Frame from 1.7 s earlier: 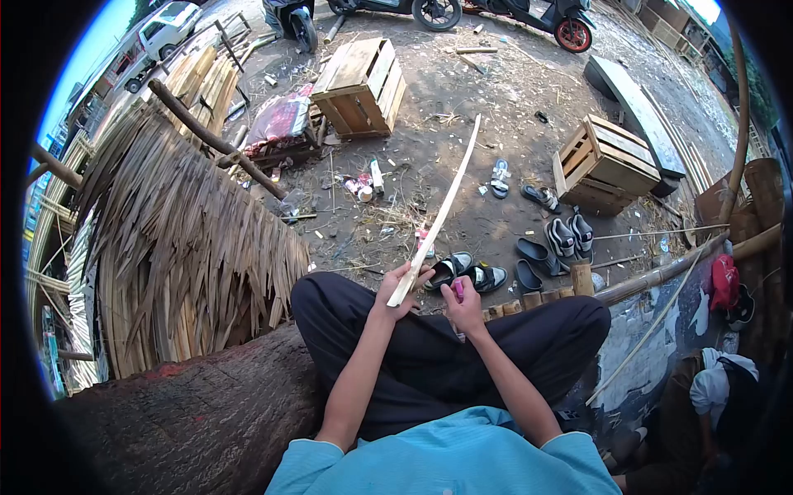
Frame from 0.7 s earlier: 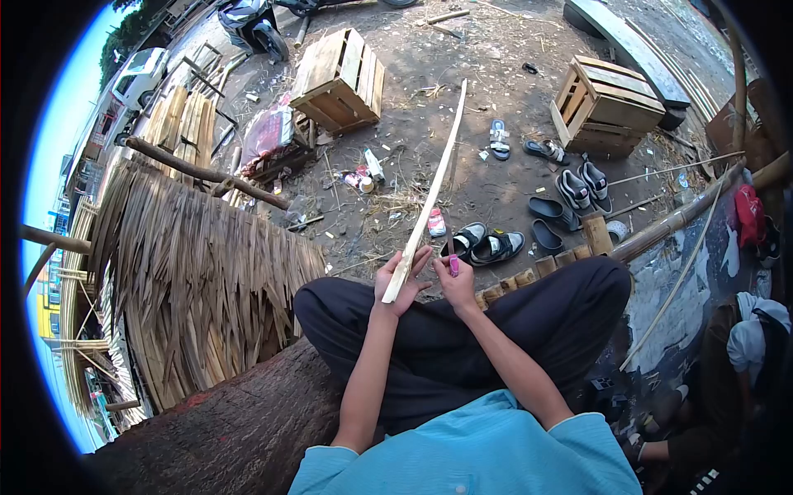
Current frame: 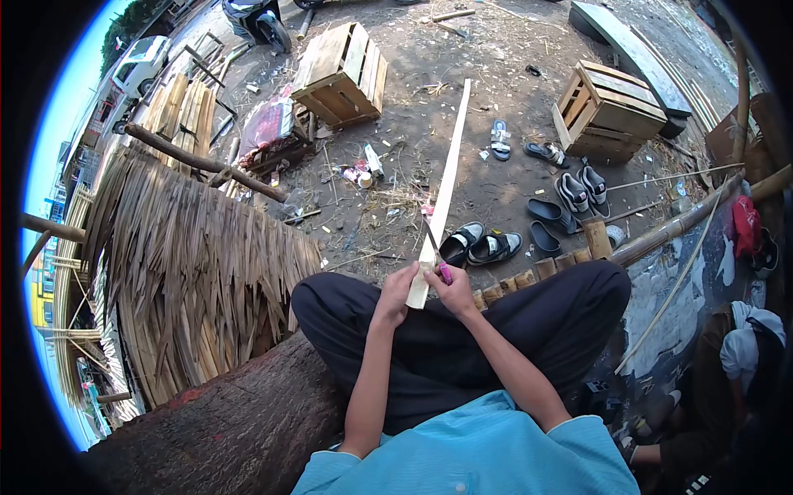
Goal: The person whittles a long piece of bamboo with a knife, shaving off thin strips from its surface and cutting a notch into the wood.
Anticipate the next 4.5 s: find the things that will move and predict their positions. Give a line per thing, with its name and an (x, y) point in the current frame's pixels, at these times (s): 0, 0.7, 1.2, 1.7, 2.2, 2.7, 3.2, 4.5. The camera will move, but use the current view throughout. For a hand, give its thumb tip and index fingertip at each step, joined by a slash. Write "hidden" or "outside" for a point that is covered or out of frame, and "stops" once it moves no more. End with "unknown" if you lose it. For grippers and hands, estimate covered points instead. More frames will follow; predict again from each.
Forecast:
pink-handled knife: (440, 260) (424, 294) (417, 314) (431, 284) stops
right hand: (426, 272)/(431, 281) (427, 302)/(442, 296) (421, 320)/(439, 311) (435, 290)/(446, 286) (431, 284)/(448, 283) (431, 285)/(447, 284) (434, 286)/(451, 283) (429, 288)/(443, 282)

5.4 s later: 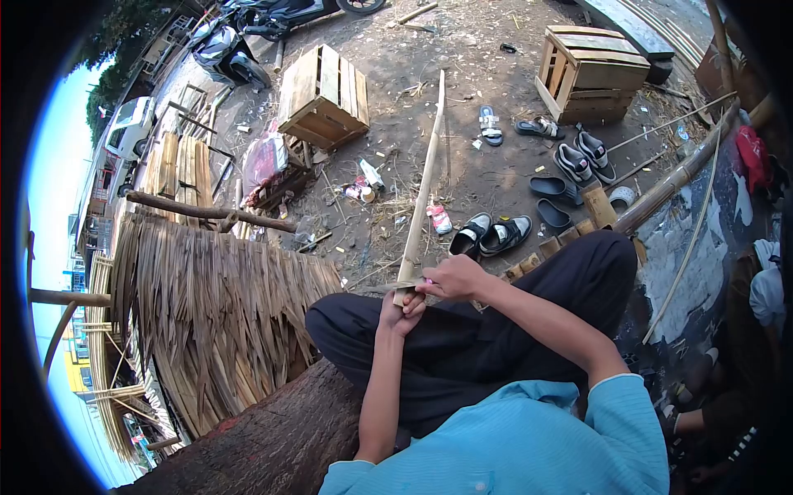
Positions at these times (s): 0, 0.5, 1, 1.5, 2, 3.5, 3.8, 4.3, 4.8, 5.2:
pink-handled knife: (420, 283) (417, 270) (415, 263) (417, 259) (421, 259) (413, 277) (410, 272) (411, 290) (412, 276) (419, 256)
right hand: (420, 290)/(438, 279) (415, 281)/(436, 272) (412, 276)/(435, 268) (412, 269)/(432, 263) (416, 265)/(435, 258) (411, 285)/(428, 272) (411, 278)/(429, 270) (413, 293)/(425, 281) (415, 282)/(425, 271) (420, 263)/(435, 260)

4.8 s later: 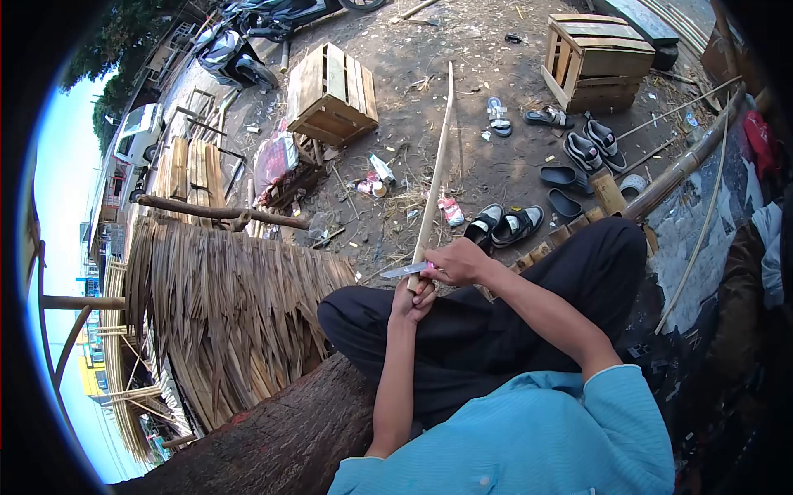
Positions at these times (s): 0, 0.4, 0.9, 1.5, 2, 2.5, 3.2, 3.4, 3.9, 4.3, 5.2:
long bamboo strip: (436, 176) (432, 176) (423, 177) (437, 180) (440, 176) (435, 175) (418, 175) (424, 176) (418, 179) (420, 180) (426, 181)
pink-handled knife: (421, 267) (428, 247) (421, 253) (425, 253) (424, 250) (418, 253) (428, 255) (429, 271) (423, 271) (428, 264) (427, 252)
left hand: (414, 268)/(421, 273) (416, 270)/(415, 274) (404, 267)/(404, 273) (420, 267)/(432, 271) (405, 264)/(418, 271) (423, 272)/(438, 273) (409, 267)/(420, 269) (415, 274)/(428, 285) (411, 273)/(421, 279) (408, 274)/(421, 278) (417, 275)/(428, 275)
right hand: (424, 273)/(435, 262) (429, 254)/(444, 250) (422, 260)/(439, 256) (425, 261)/(438, 255) (426, 258)/(439, 253) (420, 261)/(435, 253) (425, 256)/(447, 255) (425, 276)/(445, 270) (422, 278)/(445, 270) (425, 269)/(448, 262) (429, 256)/(453, 252)

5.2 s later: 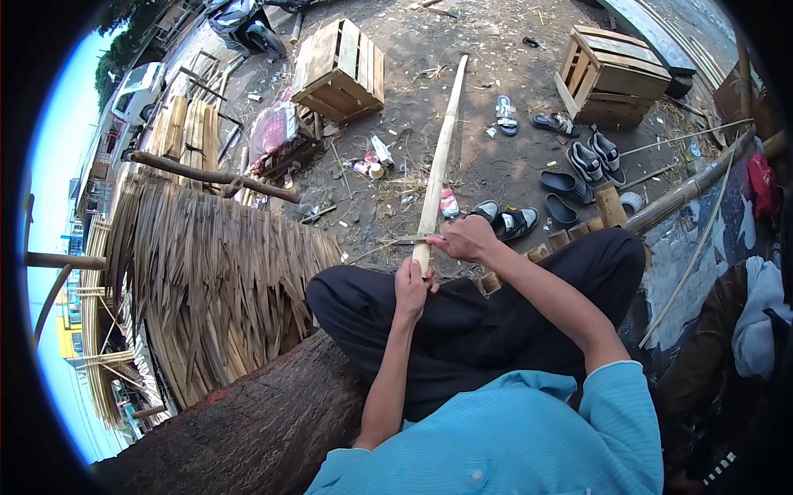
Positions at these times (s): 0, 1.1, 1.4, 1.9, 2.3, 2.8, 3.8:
pink-handled knife: (429, 239) (421, 256) (431, 234) (421, 239) (428, 232) (428, 246) (429, 243)

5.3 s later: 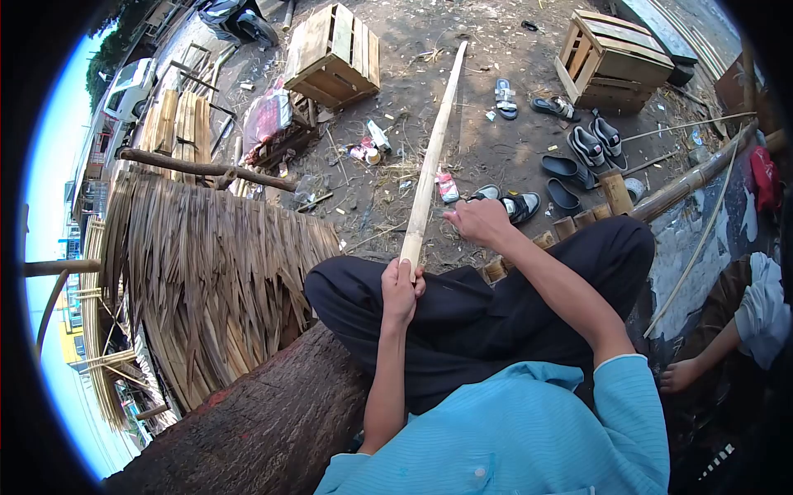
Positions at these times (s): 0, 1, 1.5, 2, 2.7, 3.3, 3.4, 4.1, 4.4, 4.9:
pink-handled knife: (449, 214) (463, 190) (450, 194) (432, 232) (428, 239) (421, 250) (426, 228) (447, 193) (418, 253) (453, 189)
right hand: (449, 213)/(469, 216) (469, 189)/(487, 196) (451, 199)/(467, 208) (428, 240)/(450, 239) (425, 245)/(448, 241) (420, 255)/(443, 248) (425, 234)/(449, 231) (449, 197)/(468, 202) (418, 253)/(436, 249) (459, 194)/(474, 202)

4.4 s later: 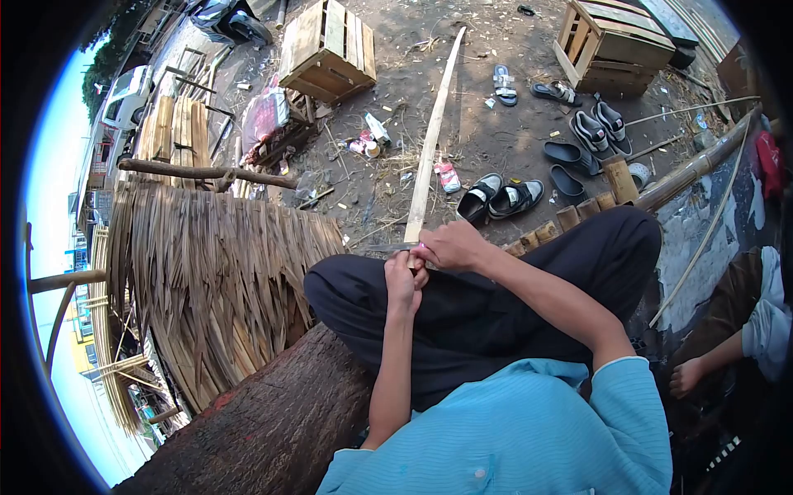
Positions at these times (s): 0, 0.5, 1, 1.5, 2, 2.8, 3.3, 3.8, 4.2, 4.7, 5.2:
long bamboo strip: (429, 147) (423, 151) (429, 146) (434, 143) (437, 142) (443, 138) (446, 141) (448, 141) (447, 140) (440, 143) (449, 140)
pink-handled knife: (415, 249) (449, 181) (416, 251) (417, 253) (425, 228) (420, 251) (474, 184) (432, 254) (427, 254) (474, 197) (430, 253)
left hand: (405, 246)/(418, 252) (400, 251)/(412, 257) (408, 248)/(418, 253) (411, 247)/(421, 254) (417, 245)/(424, 253) (418, 244)/(424, 256) (428, 251)/(425, 258) (432, 253)/(430, 261) (434, 254)/(430, 260) (421, 252)/(421, 261) (432, 257)/(428, 263)
right hand: (415, 249)/(434, 244) (455, 187)/(472, 194) (419, 256)/(438, 252) (419, 260)/(439, 251) (428, 231)/(447, 232) (425, 253)/(445, 246) (473, 185)/(491, 196) (437, 248)/(454, 245) (432, 259)/(452, 251) (475, 199)/(492, 211) (432, 258)/(450, 252)

